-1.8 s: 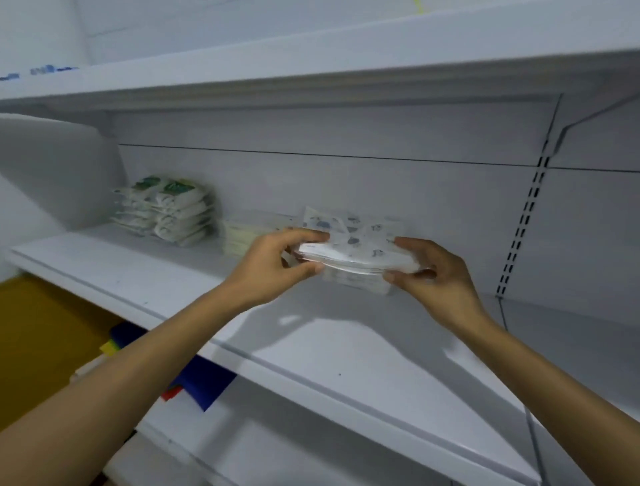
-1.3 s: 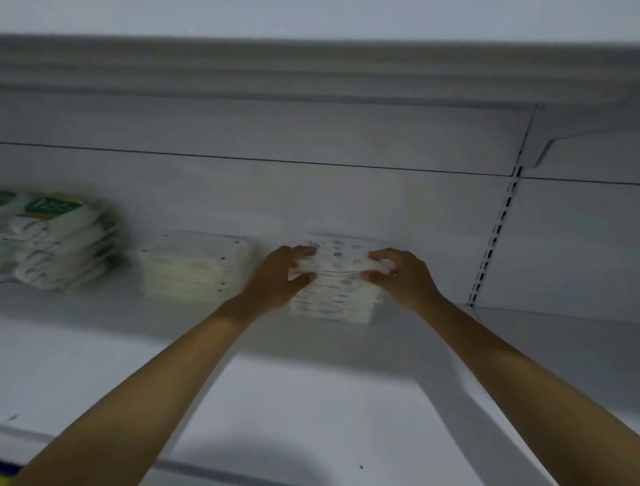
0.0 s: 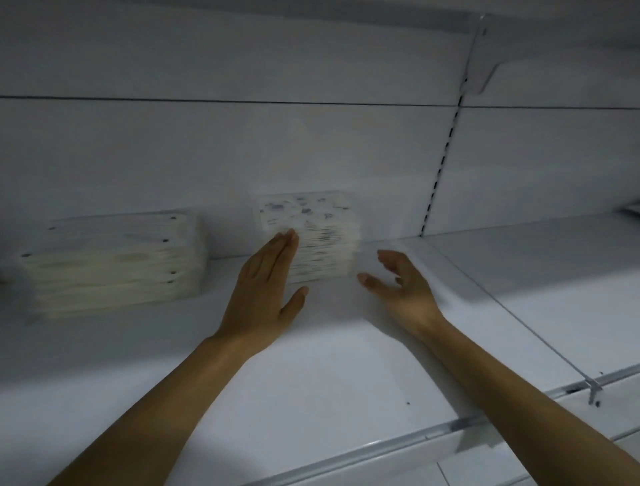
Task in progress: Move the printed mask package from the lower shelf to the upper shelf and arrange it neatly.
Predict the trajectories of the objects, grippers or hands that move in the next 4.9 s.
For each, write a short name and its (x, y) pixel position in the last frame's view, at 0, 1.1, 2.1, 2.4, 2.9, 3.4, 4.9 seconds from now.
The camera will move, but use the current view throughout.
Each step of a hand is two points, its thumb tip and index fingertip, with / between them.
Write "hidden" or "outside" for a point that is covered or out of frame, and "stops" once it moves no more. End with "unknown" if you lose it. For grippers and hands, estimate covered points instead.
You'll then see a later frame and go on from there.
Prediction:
left hand: (306, 284)/(293, 233) outside outside outside outside outside unknown
right hand: (364, 279)/(380, 252) outside outside outside outside outside outside

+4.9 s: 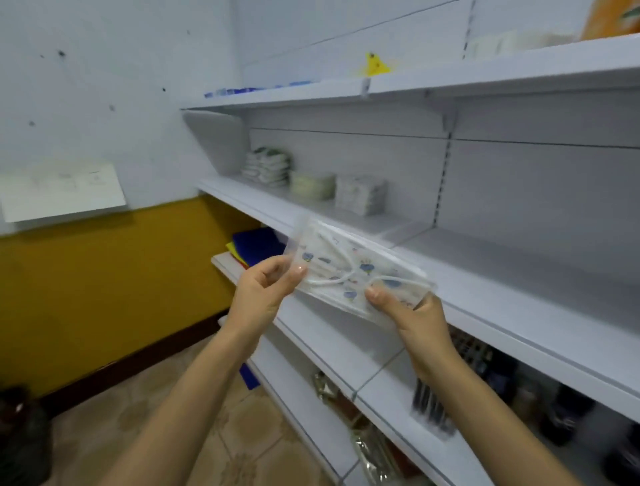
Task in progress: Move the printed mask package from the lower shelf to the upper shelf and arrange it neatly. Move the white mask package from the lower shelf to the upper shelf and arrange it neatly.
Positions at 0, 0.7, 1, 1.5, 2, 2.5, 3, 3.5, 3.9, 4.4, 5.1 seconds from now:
printed mask package: (358, 271) (342, 198) (358, 224) (356, 173) (359, 177) (355, 175) (355, 175) hidden hidden hidden hidden
left hand: (305, 268)/(311, 263) (310, 203)/(312, 205) (330, 225)/(325, 229) (337, 169)/(339, 169) (345, 181)/(346, 177) (340, 175)/(342, 162) (377, 203)/(387, 173) (505, 324)/(545, 275) outside outside outside
right hand: (368, 292)/(371, 277) (355, 199)/(356, 192) (373, 232)/(372, 229) (369, 175)/(375, 177) (359, 184)/(380, 176) (359, 183)/(379, 174) (384, 205)/(413, 192) (523, 340)/(600, 342) outside outside outside

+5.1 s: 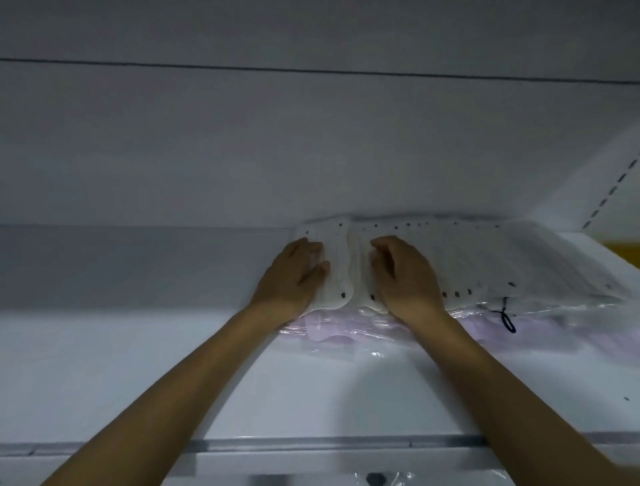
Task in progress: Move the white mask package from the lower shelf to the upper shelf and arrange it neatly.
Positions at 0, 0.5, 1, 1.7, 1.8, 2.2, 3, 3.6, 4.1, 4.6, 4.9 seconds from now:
bundle of white mask packages: (335, 266) (345, 265) (345, 263) (359, 263) (360, 263) (360, 263) (361, 266) (356, 272) (212, 250) (79, 237) (94, 238)
left hand: (322, 261)/(318, 246) (360, 330)/(348, 259) (338, 264)/(340, 255) (349, 281)/(354, 250) (350, 294)/(356, 256) (348, 293)/(357, 254) (349, 290)/(358, 252) (356, 300)/(352, 241) (185, 229)/(201, 239) (36, 221)/(61, 225) (5, 243)/outside
right hand: (380, 249)/(375, 241) (394, 264)/(383, 261) (391, 243)/(381, 227) (391, 220)/(399, 223) (392, 218)/(399, 222) (402, 220)/(407, 224) (395, 237)/(396, 246) (355, 248)/(360, 254) (212, 229)/(215, 221) (63, 246)/(95, 240) (110, 262)/(143, 238)

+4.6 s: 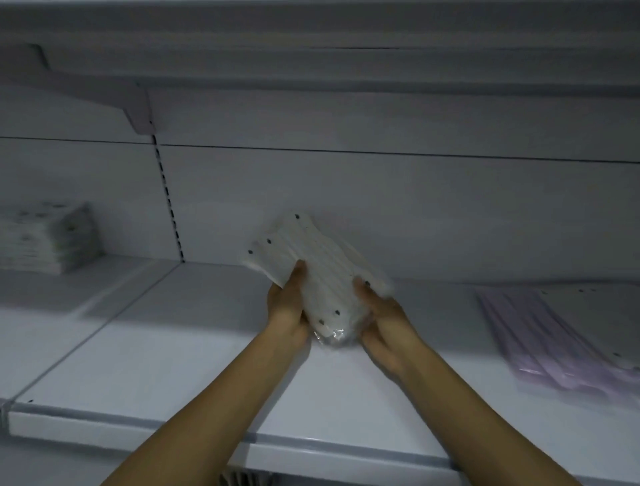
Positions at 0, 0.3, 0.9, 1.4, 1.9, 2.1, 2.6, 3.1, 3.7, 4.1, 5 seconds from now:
bundle of white mask packages: (322, 278) (320, 279) (324, 294) (324, 293) (324, 294) (325, 292) (329, 297) (322, 305) (329, 286) (325, 297) (310, 271)
left hand: (310, 263)/(312, 267) (279, 278)/(257, 260) (293, 301)/(271, 274) (299, 298)/(272, 269) (291, 292)/(270, 286) (267, 270)/(269, 265) (256, 287)/(258, 302) (295, 296)/(273, 273) (285, 291)/(266, 276) (287, 293)/(271, 278) (258, 271)/(241, 280)
right hand: (347, 285)/(343, 281) (353, 300)/(367, 282) (353, 309)/(365, 291) (357, 302)/(372, 292) (362, 306)/(380, 301) (368, 303)/(388, 305) (368, 304)/(379, 297) (356, 304)/(378, 308) (373, 296)/(390, 305) (367, 301)/(381, 300) (355, 291)/(355, 294)

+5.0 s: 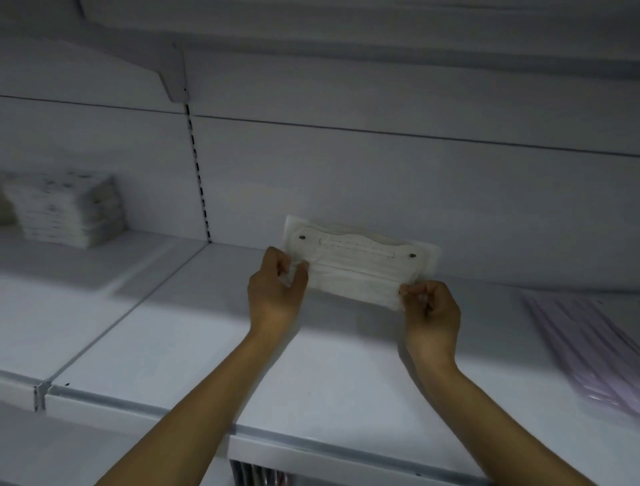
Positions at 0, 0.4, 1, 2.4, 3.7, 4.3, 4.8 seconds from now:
bundle of white mask packages: (357, 265) (249, 233) (214, 244) (225, 252) hidden hidden hidden
left hand: (298, 261)/(282, 270) (172, 232)/(174, 234) (169, 259)/(160, 239) (184, 258)/(187, 234) outside/(637, 344) outside outside
right hand: (403, 290)/(407, 294) (265, 259)/(268, 250) (208, 269)/(230, 246) (236, 259)/(249, 248) outside outside outside

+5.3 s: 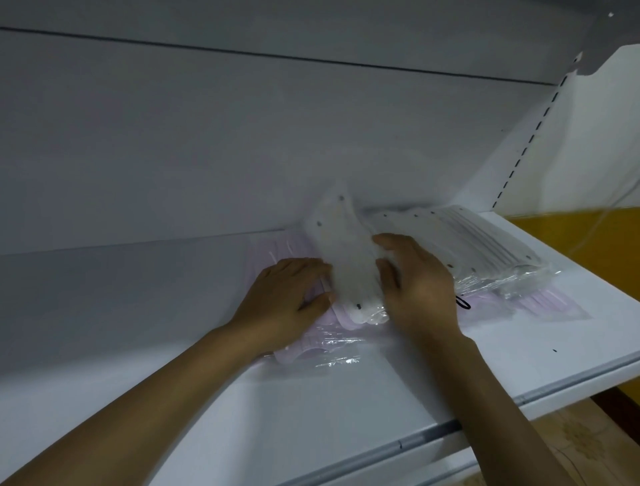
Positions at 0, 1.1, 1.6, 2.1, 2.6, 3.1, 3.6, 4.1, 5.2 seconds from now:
bundle of white mask packages: (350, 259) (141, 215) outside outside outside outside outside outside outside
left hand: (329, 297)/(334, 271) (46, 213)/(55, 187) outside outside outside outside outside outside outside
right hand: (388, 262)/(377, 237) (197, 263)/(200, 253) outside outside (7, 288)/outside outside outside outside outside

